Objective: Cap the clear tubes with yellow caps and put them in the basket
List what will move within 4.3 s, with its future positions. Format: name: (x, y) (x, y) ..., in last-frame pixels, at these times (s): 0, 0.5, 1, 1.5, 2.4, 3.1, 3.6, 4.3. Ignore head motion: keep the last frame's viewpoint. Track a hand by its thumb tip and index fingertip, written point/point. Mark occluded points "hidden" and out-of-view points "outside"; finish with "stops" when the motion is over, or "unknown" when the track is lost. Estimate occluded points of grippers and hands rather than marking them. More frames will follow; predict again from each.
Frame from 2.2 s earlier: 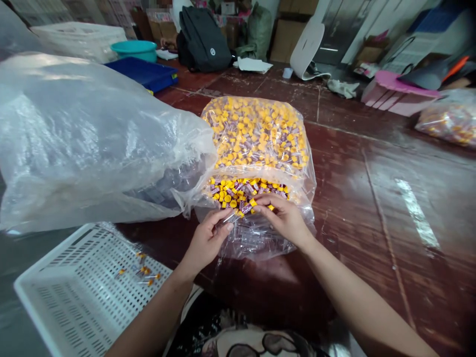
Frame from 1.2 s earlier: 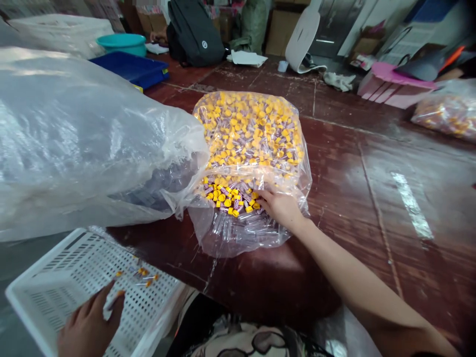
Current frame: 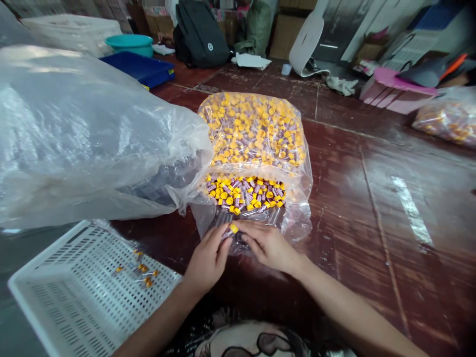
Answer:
yellow cap with purple insert: hidden hidden (272, 222) (246, 223) hidden hidden hidden hidden
yellow cap with purple insert: hidden hidden hidden hidden hidden (254, 223) (255, 210) (160, 268)
clear tube: hidden hidden hidden hidden hidden (216, 216) (228, 222) (148, 278)
left hand: (227, 241)/(231, 225) (151, 278)/(137, 261) (244, 230)/(252, 218) (242, 228)/(236, 223) unknown
right hand: (246, 239)/(231, 220) (260, 202)/(259, 203) (276, 219)/(270, 218) (253, 222)/(249, 216) (260, 198)/(258, 197) (258, 228)/(257, 218) (256, 218)/(254, 206) (256, 203)/(252, 194)

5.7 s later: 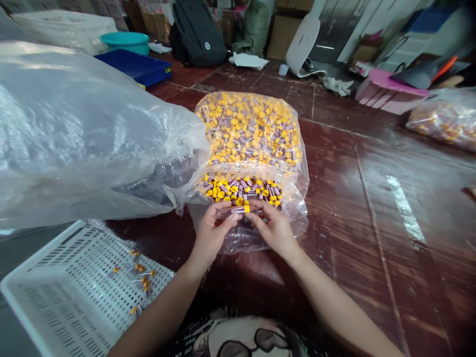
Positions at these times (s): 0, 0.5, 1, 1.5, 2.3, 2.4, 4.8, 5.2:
yellow cap with purple insert: (245, 209) (202, 232) hidden hidden hidden hidden hidden hidden
clear tube: (231, 211) (188, 243) hidden hidden hidden hidden hidden hidden
yellow cap with purple insert: hidden hidden hidden hidden hidden hidden (277, 196) (265, 206)
left hand: (238, 215)/(231, 204) (197, 243)/(192, 233) (188, 241)/(184, 232) (216, 219)/(214, 211) (133, 283)/(120, 284) (134, 279)/(119, 279) (245, 199)/(249, 196) (243, 215)/(247, 205)
right hand: (249, 216)/(246, 203) (241, 213)/(233, 200) (255, 192)/(254, 191) (248, 219)/(244, 218) (238, 204)/(238, 196) (238, 204)/(237, 197) (271, 199)/(270, 192) (270, 210)/(266, 201)

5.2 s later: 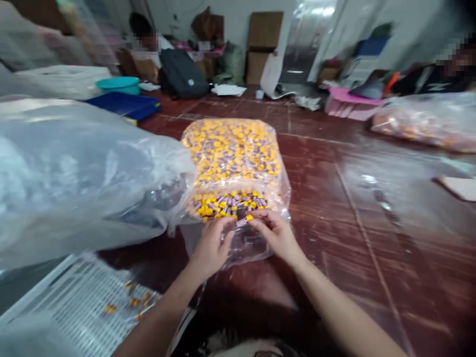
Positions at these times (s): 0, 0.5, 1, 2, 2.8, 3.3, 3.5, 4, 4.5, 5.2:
yellow cap with purple insert: (248, 219) (214, 240) hidden hidden hidden hidden hidden hidden hidden hidden
clear tube: (227, 229) (207, 247) hidden hidden hidden hidden hidden hidden hidden hidden
yellow cap with purple insert: hidden hidden hidden hidden (272, 225) (226, 242) (159, 284) hidden hidden hidden
clear tube: hidden hidden hidden hidden hidden (220, 248) (148, 299) hidden hidden hidden
yellow cap with purple insert: hidden hidden hidden hidden hidden hidden hidden (267, 210) (262, 223) (203, 267)
clear tube: hidden hidden hidden hidden hidden hidden hidden hidden (233, 220) (191, 280)
left hand: (229, 230)/(232, 220) (212, 251)/(213, 235) (120, 327)/(111, 309) (207, 252)/(209, 236) (255, 243)/(256, 232) (222, 253)/(225, 237) (162, 298)/(157, 284) (217, 248)/(215, 233) (239, 223)/(235, 216) (196, 279)/(194, 265)
right hand: (252, 222)/(248, 214) (222, 251)/(209, 236) (254, 214)/(250, 212) (224, 245)/(213, 230) (273, 226)/(273, 221) (234, 256)/(224, 236) (231, 233)/(227, 221) (264, 214)/(265, 206) (268, 227)/(266, 219) (219, 255)/(206, 243)

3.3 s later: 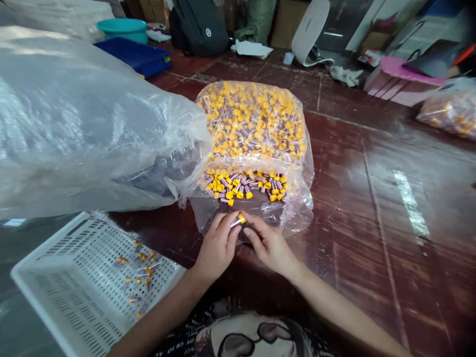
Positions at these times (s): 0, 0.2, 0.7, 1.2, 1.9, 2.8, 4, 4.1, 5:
yellow cap with purple insert: (241, 219) (171, 247) hidden hidden hidden hidden hidden hidden hidden
clear tube: (234, 224) (160, 259) hidden hidden hidden hidden hidden hidden hidden
yellow cap with purple insert: hidden hidden (284, 193) (281, 206) (214, 240) hidden hidden hidden hidden
clear tube: hidden hidden hidden (249, 199) (202, 249) hidden hidden hidden hidden
yellow cap with purple insert: hidden hidden hidden hidden hidden hidden hidden (247, 195) (224, 199)
left hand: (235, 229)/(240, 214) (173, 261)/(168, 248) (229, 224)/(228, 209) (256, 202)/(251, 195) (207, 250)/(206, 236) (193, 178)/(193, 173) (143, 285)/(143, 277) (138, 275)/(132, 264) (217, 212)/(219, 197)
right hand: (248, 234)/(240, 214) (245, 211)/(241, 198) (282, 197)/(283, 189) (288, 211)/(286, 203) (233, 231)/(220, 218) (240, 203)/(239, 195) (239, 199)/(244, 191) (244, 198)/(246, 193) (228, 207)/(223, 195)

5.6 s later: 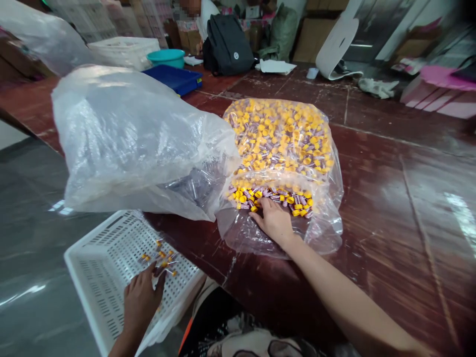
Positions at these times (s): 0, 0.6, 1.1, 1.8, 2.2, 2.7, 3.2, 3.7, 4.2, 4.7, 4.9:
yellow cap with purple insert: hidden (263, 214) (247, 221) (168, 262) hidden hidden hidden hidden hidden hidden hidden
clear tube: hidden hidden (237, 224) (160, 276) hidden hidden hidden hidden hidden hidden hidden
yellow cap with purple insert: hidden hidden hidden hidden hidden (252, 206) (234, 219) hidden hidden hidden hidden
clear tube: hidden hidden hidden hidden hidden (235, 212) (228, 224) hidden hidden hidden hidden
yellow cap with purple insert: hidden hidden hidden hidden hidden hidden hidden hidden (262, 212) (256, 222) (250, 222)
left hand: (163, 270)/(157, 262) (216, 202)/(214, 189) (239, 230)/(237, 217) (173, 271)/(165, 261) (200, 199)/(193, 193) (237, 218)/(236, 206) (236, 226)/(236, 215) (171, 264)/(167, 250) (213, 199)/(216, 195) (240, 233)/(244, 217) (243, 234)/(246, 219)
right hand: (254, 212)/(259, 203) (266, 219)/(266, 211) (255, 228)/(248, 217) (254, 207)/(253, 196) (261, 197)/(265, 192) (259, 213)/(253, 201) (248, 236)/(232, 215) (255, 205)/(259, 199) (265, 212)/(265, 210) (261, 219)/(258, 216) (258, 231)/(246, 216)

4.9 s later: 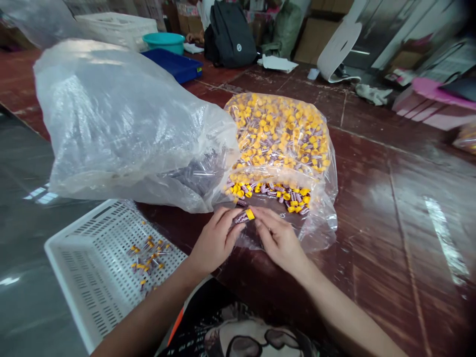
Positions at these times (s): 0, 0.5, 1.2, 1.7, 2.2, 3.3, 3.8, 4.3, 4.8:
yellow cap with purple insert: hidden hidden (267, 208) (238, 216) hidden hidden hidden hidden hidden
clear tube: hidden hidden (236, 202) (232, 221) hidden hidden hidden hidden hidden
yellow cap with purple insert: hidden hidden hidden hidden hidden hidden hidden (255, 194) (224, 213)
left hand: (242, 226)/(245, 211) (164, 267)/(162, 258) (232, 208)/(232, 198) (238, 223)/(238, 213) (159, 261)/(150, 248) (229, 223)/(227, 212) (156, 260)/(156, 251) (223, 191)/(222, 183) (221, 226)/(223, 213)
right hand: (257, 223)/(246, 208) (247, 200)/(250, 194) (272, 208)/(266, 204) (247, 229)/(236, 213) (238, 202)/(235, 197) (237, 229)/(226, 214) (245, 193)/(242, 190) (259, 199)/(257, 198) (234, 228)/(222, 211)

